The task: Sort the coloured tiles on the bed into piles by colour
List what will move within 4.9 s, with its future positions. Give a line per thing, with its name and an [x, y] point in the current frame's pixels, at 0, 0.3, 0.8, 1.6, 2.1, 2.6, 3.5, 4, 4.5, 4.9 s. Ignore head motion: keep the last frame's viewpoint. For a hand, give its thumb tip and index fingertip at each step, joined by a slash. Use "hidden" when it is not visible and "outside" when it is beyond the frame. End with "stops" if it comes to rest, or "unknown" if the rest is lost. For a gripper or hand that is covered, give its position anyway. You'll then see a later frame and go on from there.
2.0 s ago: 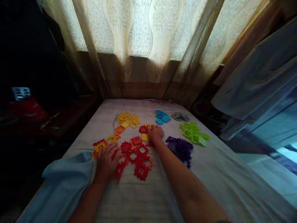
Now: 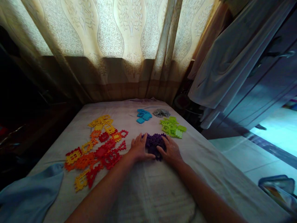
bunch of purple tiles: [155, 145] [150, 140] [145, 139] [125, 124] [123, 115] [125, 117] stops
heap of red, orange and yellow tiles: [101, 152] [101, 152] [101, 150] [99, 155] [97, 154] [102, 154] [111, 164] [112, 164] [111, 165] [107, 154]
small yellow tile: hidden hidden hidden hidden hidden hidden [98, 121] [109, 124] [110, 128] [110, 128]
left hand: [154, 158]/[146, 134] [149, 153]/[143, 134] [133, 141]/[130, 131] [120, 142]/[120, 137] [120, 143]/[120, 137] [100, 133]/[103, 130] [94, 128]/[92, 123] [108, 127]/[108, 124] [98, 168]/[93, 152] [107, 169]/[100, 152]
right hand: [158, 146]/[161, 136] [149, 148]/[152, 136] [143, 150]/[145, 134] [119, 130]/[126, 121] [119, 119]/[126, 114] [99, 120]/[99, 114] [109, 142]/[110, 141] [134, 142]/[132, 140] [125, 179]/[124, 155] [113, 157]/[112, 151]

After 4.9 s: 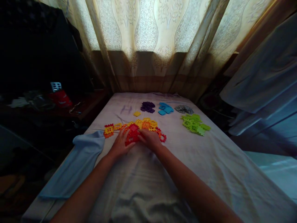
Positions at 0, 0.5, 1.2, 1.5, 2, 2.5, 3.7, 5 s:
heap of red, orange and yellow tiles: [135, 132] [137, 132] [133, 136] [138, 139] [141, 139] [137, 140] stops
small yellow tile: [137, 114] [137, 114] [131, 119] [144, 120] hidden hidden hidden hidden
yellow square lattice tile: hidden hidden hidden hidden [157, 144] [155, 142] [173, 135] [174, 135]
left hand: [133, 143]/[128, 131] [130, 130]/[127, 125] [121, 128]/[115, 124] [127, 126]/[127, 123] [141, 153]/[137, 139] [139, 152]/[138, 142] [139, 153]/[139, 152] [141, 154]/[138, 142]
right hand: [139, 135]/[137, 132] [143, 125]/[144, 122] [131, 120]/[132, 120] [144, 123]/[142, 124] [160, 138]/[156, 134] [156, 148]/[155, 142] [176, 137]/[174, 133] [151, 138]/[151, 139]

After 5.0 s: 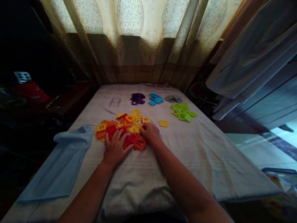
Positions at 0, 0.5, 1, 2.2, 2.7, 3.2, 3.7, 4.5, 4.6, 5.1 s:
heap of red, orange and yellow tiles: [125, 130] [125, 130] [125, 130] [125, 130] [125, 130] [125, 130] [125, 130] [123, 131] [123, 132] [119, 131]
yellow open frame tile: [138, 128] [154, 120] [164, 123] hidden hidden hidden hidden hidden hidden hidden
solid yellow tile: [134, 129] [134, 129] [134, 129] [153, 118] [166, 122] [167, 122] [167, 122] hidden hidden hidden
yellow window tile: [145, 120] [145, 120] [145, 120] [145, 120] [145, 120] [145, 120] [146, 120] [160, 118] [161, 118] [163, 121]
left hand: [132, 144]/[128, 134] [130, 144]/[129, 134] [130, 144]/[130, 135] [133, 144]/[131, 135] [132, 144]/[132, 135] [132, 144]/[132, 136] [132, 145]/[131, 136] [115, 135]/[113, 128] [108, 133]/[106, 126] [102, 138]/[103, 136]
right hand: [141, 128]/[142, 129] [157, 120]/[157, 121] [169, 120]/[170, 118] [157, 118]/[157, 118] [173, 120]/[172, 119] [147, 124]/[147, 117] [145, 123]/[147, 116] [158, 118]/[159, 116] [150, 118]/[150, 116] [119, 146]/[117, 138]

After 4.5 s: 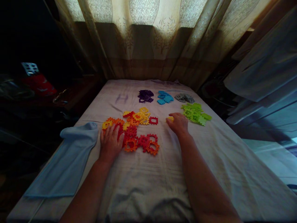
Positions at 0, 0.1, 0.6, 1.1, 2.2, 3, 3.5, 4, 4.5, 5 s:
yellow cutout tile: hidden hidden hidden hidden [145, 117] [174, 122] [174, 122] [174, 122] hidden hidden
yellow window tile: [107, 125] [107, 125] [107, 125] [107, 125] [107, 125] [107, 125] [110, 125] [131, 129] [167, 110] [174, 121]
left hand: [121, 134]/[119, 126] [114, 131]/[113, 124] [108, 136]/[109, 134] [113, 140]/[114, 136] [112, 128]/[112, 124] [110, 131]/[109, 128] [109, 131]/[108, 130] [125, 132]/[123, 127] [129, 135]/[129, 128] [129, 136]/[131, 130]
right hand: [168, 118]/[169, 116] [160, 118]/[159, 116] [125, 146]/[123, 137] [131, 138]/[134, 136] [150, 118]/[149, 121] [178, 119]/[179, 124] [177, 117]/[176, 119] [140, 128]/[137, 123] [170, 112]/[167, 110] [181, 118]/[178, 116]

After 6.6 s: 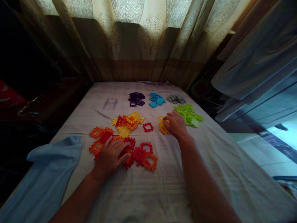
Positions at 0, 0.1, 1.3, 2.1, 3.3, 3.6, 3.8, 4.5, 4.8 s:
yellow toothed tile: [162, 119] [162, 120] [165, 125] hidden hidden hidden hidden hidden hidden
solid yellow tile: [123, 131] [123, 131] [126, 131] [165, 124] [165, 124] hidden hidden hidden hidden
yellow ring tile: hidden hidden hidden [135, 116] [135, 116] [154, 116] [158, 120] [165, 124] [165, 124]
orange toothed tile: hidden hidden hidden hidden [131, 126] [131, 126] [131, 126] [130, 128] [127, 140]
left hand: [130, 154]/[130, 145] [128, 152]/[129, 144] [124, 147]/[123, 139] stops
right hand: [164, 121]/[162, 120] [165, 122]/[163, 121] [128, 127]/[125, 127] [161, 118]/[159, 117] [134, 124]/[132, 120] [158, 115]/[154, 113] [161, 117]/[158, 116] [131, 130]/[131, 128] [131, 130]/[126, 129]

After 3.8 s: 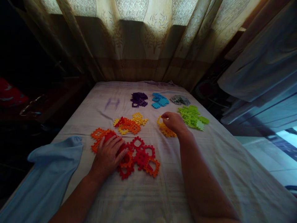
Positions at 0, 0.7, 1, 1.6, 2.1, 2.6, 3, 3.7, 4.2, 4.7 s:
yellow ring tile: [161, 121] [168, 127] [168, 127] hidden hidden hidden hidden hidden hidden hidden
yellow toothed tile: hidden hidden hidden [142, 123] [161, 126] hidden hidden hidden hidden hidden
yellow triangular tile: [144, 121] [144, 121] [144, 121] [144, 121] [144, 121] [143, 122] [150, 117] [160, 126] stops
orange toothed tile: [134, 128] [132, 129] [129, 143] [129, 143] [129, 143] [129, 143] [129, 143] [129, 143] [129, 143] hidden
right hand: [165, 119]/[161, 118] [133, 132]/[132, 130] [133, 132]/[128, 131] [147, 123]/[146, 125] [162, 118]/[161, 119] [144, 127]/[143, 124] [153, 120]/[152, 119] [167, 119]/[166, 120] [132, 130]/[130, 130] [126, 132]/[126, 131]

